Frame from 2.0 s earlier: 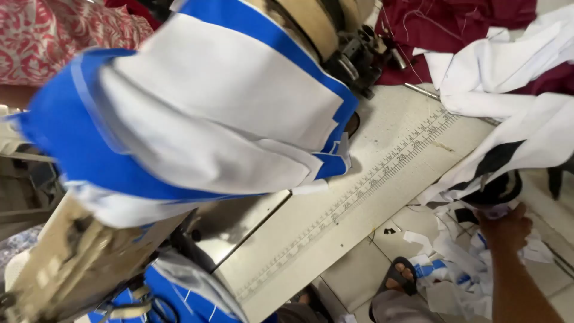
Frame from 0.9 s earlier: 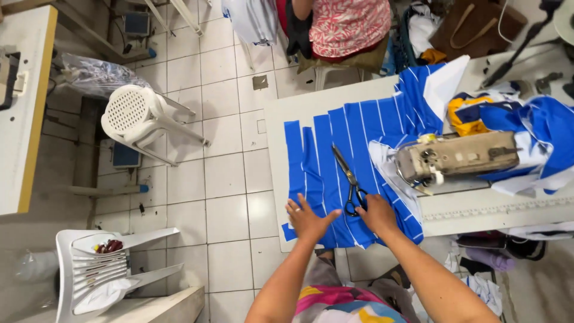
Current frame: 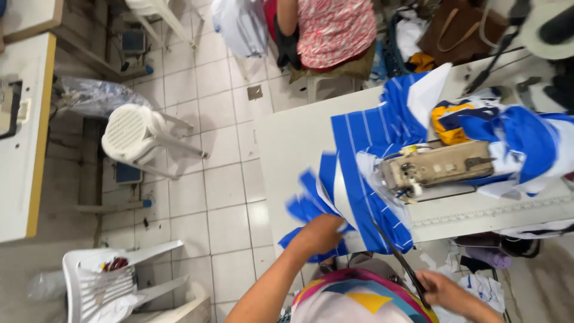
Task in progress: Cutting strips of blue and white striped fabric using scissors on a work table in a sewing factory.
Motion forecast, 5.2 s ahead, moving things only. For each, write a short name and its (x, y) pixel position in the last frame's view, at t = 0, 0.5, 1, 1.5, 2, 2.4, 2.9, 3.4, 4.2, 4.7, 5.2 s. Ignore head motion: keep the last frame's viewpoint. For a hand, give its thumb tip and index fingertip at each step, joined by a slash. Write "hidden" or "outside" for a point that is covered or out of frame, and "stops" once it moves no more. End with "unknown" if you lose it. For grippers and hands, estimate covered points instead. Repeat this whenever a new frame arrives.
black scissors: (404, 264) (470, 299) (460, 282) (445, 228) (432, 208) stops
bunch of blue and white fabric strips: (318, 208) (534, 197) (488, 136) stops
blue fabric panel with white stripes: (377, 153) (377, 153) (377, 153) (339, 147) (328, 147) (334, 144) (328, 102) (333, 99) (346, 159) (337, 172) (340, 169)
left hand: (338, 232)/(337, 234) outside (359, 177)/(350, 161) (297, 156)/(273, 130) (299, 222)/(281, 204) (278, 216)/(274, 225) (224, 122)/(228, 129) (244, 166)/(248, 172) (290, 228)/(288, 232) (292, 245)/(286, 245) (292, 195)/(286, 163)
right hand: (424, 297)/(410, 284) (458, 306)/(467, 317) (455, 308)/(471, 319) (436, 242)/(444, 255) (376, 222)/(376, 222) (336, 157)/(334, 151) (382, 45)/(384, 47) (416, 117)/(420, 119) (399, 215)/(399, 220) (380, 240)/(378, 227) (338, 141)/(351, 122)

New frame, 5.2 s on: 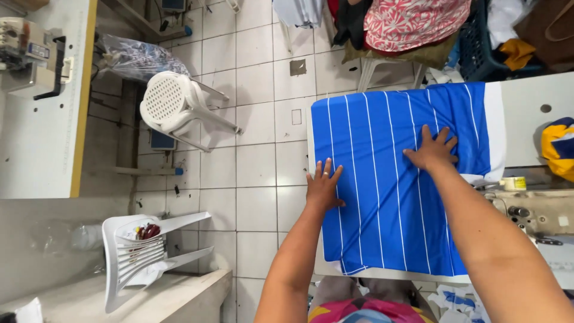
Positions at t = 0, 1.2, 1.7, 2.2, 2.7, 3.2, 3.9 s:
black scissors: (514, 249) (514, 249) (511, 245) (483, 302) (368, 304) (344, 296) (338, 273)
left hand: (344, 206)/(342, 167) (352, 273)/(335, 233) (392, 296)/(404, 262) (326, 291)/(335, 259) (315, 287)/(328, 261) stops
right hand: (406, 150)/(426, 128) (490, 259)/(491, 264) (498, 262)/(509, 269) (479, 309)/(465, 322) outside (334, 314)/(340, 317) (325, 288)/(337, 303)

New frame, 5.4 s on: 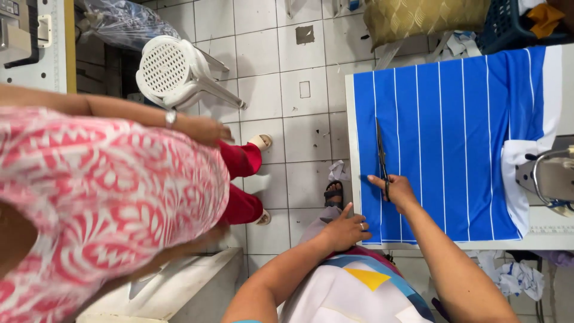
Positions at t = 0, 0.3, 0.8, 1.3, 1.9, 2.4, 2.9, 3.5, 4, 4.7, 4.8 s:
black scissors: (382, 160) (382, 139) (401, 200) (417, 282) (406, 243) (408, 220) (407, 220) (406, 195) (407, 172) (410, 176) (419, 208)
left hand: (354, 242)/(368, 236) (355, 234)/(367, 235) (358, 241)/(370, 231) (369, 265)/(385, 242) (369, 262)/(386, 240) (368, 255)/(388, 242) (372, 247)/(389, 228) (373, 250)/(389, 231) (375, 243)/(388, 230) (374, 247)/(387, 231) (377, 250)/(387, 229)
right hand: (368, 176)/(381, 188) (370, 152)/(380, 169) (402, 224)/(410, 238) (415, 303)/(417, 318) (395, 261)/(403, 275) (398, 239)/(408, 253) (398, 236)/(407, 249) (396, 214)/(405, 230) (393, 187)/(405, 202) (405, 188)/(410, 207) (417, 224)/(422, 241)

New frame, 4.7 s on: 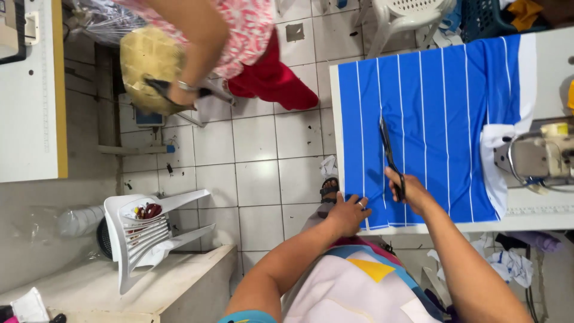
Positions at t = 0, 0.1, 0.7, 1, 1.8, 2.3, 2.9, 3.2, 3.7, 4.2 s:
black scissors: (389, 156) (399, 187) (421, 258) (411, 252) (412, 210) (413, 186) (410, 148) (410, 136) (436, 191) (444, 264)
left hand: (357, 228)/(370, 212) (360, 230)/(370, 210) (381, 254)/(392, 228) (379, 253)/(391, 227) (376, 252)/(391, 230) (383, 237)/(394, 231) (382, 225)/(393, 226) (382, 221)/(393, 223) (388, 224)/(395, 216) (401, 249)/(412, 225)
right hand: (384, 168)/(390, 187) (398, 203)/(403, 219) (421, 278)/(421, 291) (398, 268)/(408, 277) (399, 225)/(409, 240) (398, 201)/(410, 214) (397, 165)/(409, 179) (396, 150)/(408, 166) (438, 213)/(445, 230) (449, 282)/(448, 296)

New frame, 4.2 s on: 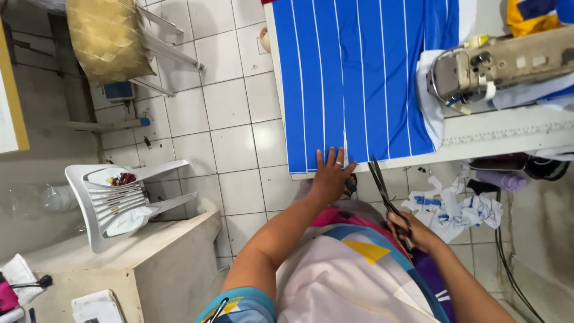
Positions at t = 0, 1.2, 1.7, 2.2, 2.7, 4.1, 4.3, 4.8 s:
black scissors: (386, 197) (369, 142) (366, 107) (366, 79) (366, 60) (440, 169) (440, 174) (387, 156)
blue fabric panel with white stripes: (363, 81) (363, 81) (363, 81) (363, 81) (363, 81) (376, 82) (376, 100) (375, 91)
left hand: (345, 187)/(355, 163) (343, 185)/(356, 165) (340, 174)/(354, 164) (337, 164)/(348, 163) (335, 159)/(347, 160) (357, 178)/(359, 164) (360, 199)/(361, 185) (323, 141)/(312, 109)
right hand: (388, 213)/(389, 227) (353, 161)/(367, 173) (353, 124)/(365, 140) (353, 94)/(366, 112) (354, 76)/(366, 93) (454, 198)/(456, 188) (450, 202)/(456, 197) (383, 182)/(390, 182)

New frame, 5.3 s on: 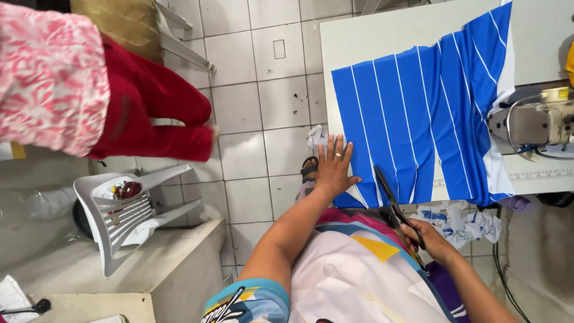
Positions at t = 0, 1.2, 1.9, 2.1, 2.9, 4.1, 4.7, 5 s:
black scissors: (394, 205) (369, 137) (360, 105) (358, 99) (415, 206) (396, 152) (387, 121) (383, 112)
left hand: (361, 180)/(351, 143) (360, 184)/(353, 144) (358, 184)/(351, 144) (358, 184)/(352, 146) (372, 198)/(378, 169) (370, 198)/(378, 170) (362, 192)/(375, 171) (360, 190)/(374, 170)
right hand: (399, 225)/(404, 239) (359, 159)/(373, 169) (348, 124)/(364, 137) (346, 119)/(363, 130) (416, 226)/(426, 239) (385, 174)/(401, 184) (378, 140)/(392, 152) (374, 134)/(389, 143)

